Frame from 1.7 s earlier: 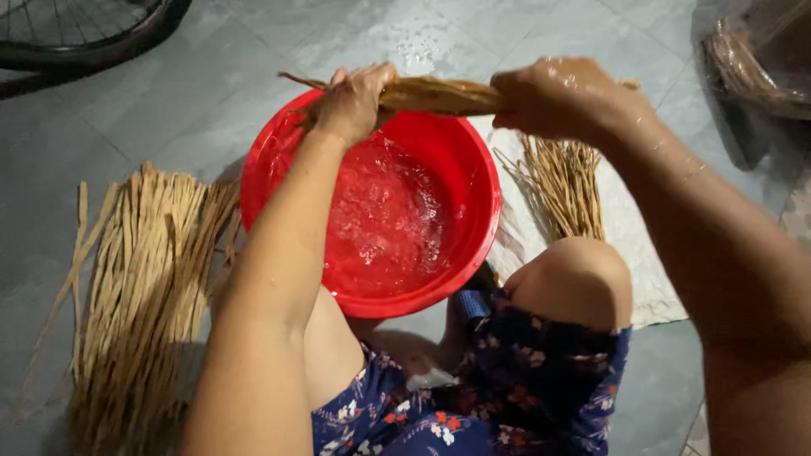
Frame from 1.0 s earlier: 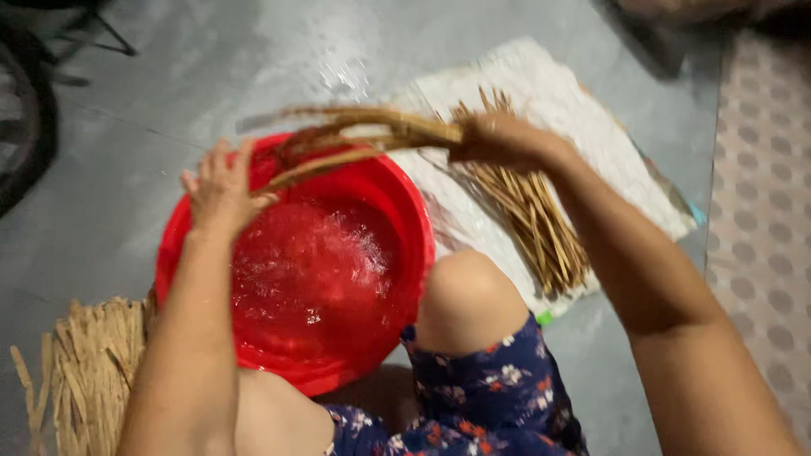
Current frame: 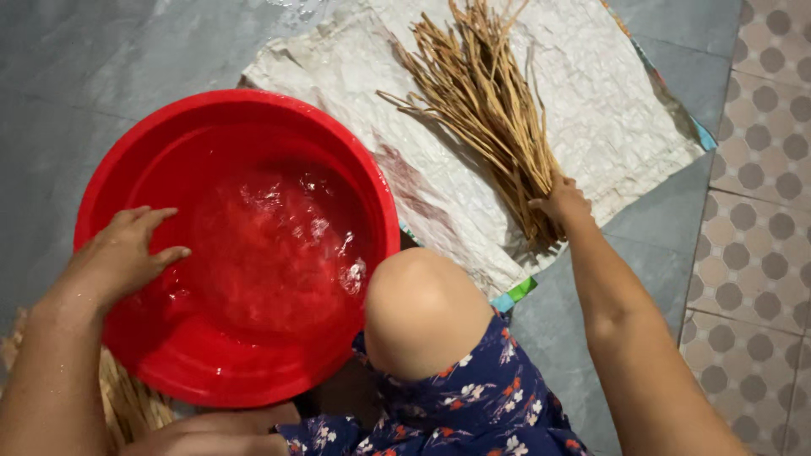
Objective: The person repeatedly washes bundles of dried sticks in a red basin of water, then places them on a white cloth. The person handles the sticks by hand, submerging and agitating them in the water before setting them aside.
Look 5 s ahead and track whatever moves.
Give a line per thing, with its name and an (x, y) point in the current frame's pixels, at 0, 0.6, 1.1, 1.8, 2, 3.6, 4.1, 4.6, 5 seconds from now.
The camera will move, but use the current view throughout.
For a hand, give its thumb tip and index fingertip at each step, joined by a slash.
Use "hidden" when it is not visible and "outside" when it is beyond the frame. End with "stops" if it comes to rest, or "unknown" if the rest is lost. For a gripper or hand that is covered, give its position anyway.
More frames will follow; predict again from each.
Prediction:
pale tan bundle of dried sticks: hidden hidden hidden hidden (149, 420) outside (53, 366) (198, 292) (268, 256)
left hand: (184, 250)/(166, 206) (129, 292)/(108, 246) (24, 439)/outside (212, 412)/(161, 431) (201, 418)/(164, 423) outside unknown
right hand: (531, 202)/(555, 166) (457, 106)/(451, 77) (300, 266)/(294, 257) (341, 275)/(332, 274) (346, 279)/(341, 274) (336, 284)/(328, 279) (277, 322)/(275, 318) (268, 219)/(255, 210) (312, 207)/(311, 211)

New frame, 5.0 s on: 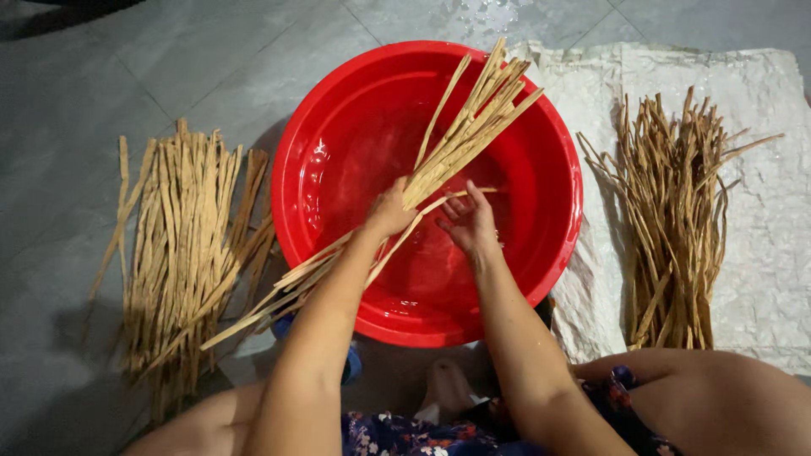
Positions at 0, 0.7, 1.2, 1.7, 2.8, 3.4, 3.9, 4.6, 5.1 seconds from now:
pale tan bundle of dried sticks: (399, 203) (418, 254) (428, 245) (461, 164) (428, 230) (437, 206) (437, 197) (438, 202) (433, 197)
left hand: (416, 210)/(406, 181) (427, 271)/(434, 247) (449, 253)/(437, 220) (409, 182)/(428, 135) (405, 240)/(406, 225) (413, 154)/(446, 152) (397, 148)/(433, 132) (405, 166)/(439, 141) (409, 160)/(443, 147)
right hand: (467, 188)/(457, 189) (445, 210)/(440, 217) (455, 174)/(444, 183) (521, 134)/(536, 121) (464, 183)/(466, 177) (420, 136)/(436, 120) (410, 138)/(441, 106) (406, 171)/(418, 158) (414, 168)/(434, 137)

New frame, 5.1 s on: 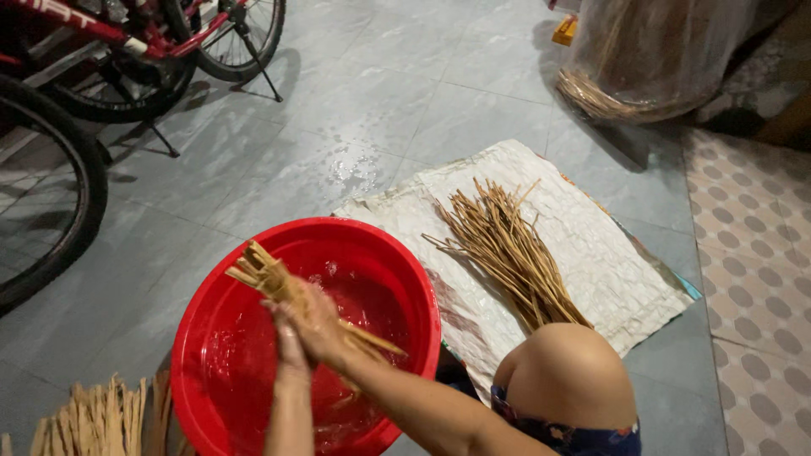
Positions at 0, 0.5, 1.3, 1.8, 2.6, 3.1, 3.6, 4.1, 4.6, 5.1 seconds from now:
pale tan bundle of dried sticks: (314, 319) (322, 318) (302, 276) (296, 293) (286, 297) (297, 282) (291, 278) (301, 297) (259, 300) (242, 322)
left hand: (277, 302)/(309, 282) (297, 302)/(299, 282) (245, 299)/(279, 278) (260, 306)/(296, 279) (295, 290)/(297, 287) (281, 301)/(294, 300) (270, 305)/(297, 282) (313, 300)/(314, 287) (274, 283)/(263, 275) (254, 308)/(270, 323)
right hand: (281, 305)/(294, 278) (289, 293)/(296, 265) (283, 305)/(280, 292) (279, 285)/(304, 265) (290, 286)/(278, 276) (295, 305)/(296, 298) (293, 273)/(307, 266) (289, 290)/(293, 276) (298, 357)/(294, 347) (329, 364)/(330, 363)

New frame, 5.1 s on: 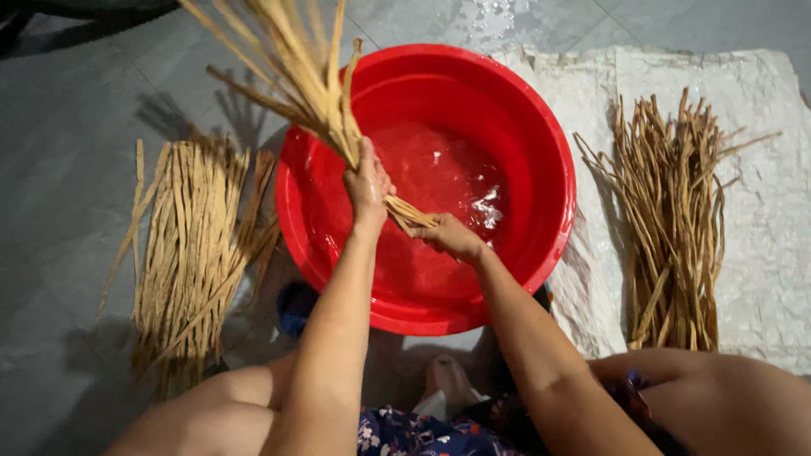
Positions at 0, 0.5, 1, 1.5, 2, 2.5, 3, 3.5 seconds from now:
pale tan bundle of dried sticks: (348, 146) (405, 211) (452, 216) (424, 218) (436, 213) (457, 237) (426, 218) (446, 230)
left hand: (368, 139)/(376, 163) (408, 234)/(392, 233) (463, 283)/(449, 266) (402, 196)/(419, 197) (426, 196)/(442, 199) (432, 218)/(429, 220) (397, 193)/(418, 189) (432, 194)/(446, 201)
right hand: (413, 231)/(412, 229) (473, 204)/(470, 196) (441, 218)/(460, 210) (407, 210)/(417, 200) (431, 176)/(432, 160) (479, 203)/(480, 194) (398, 190)/(411, 177) (442, 194)/(435, 206)

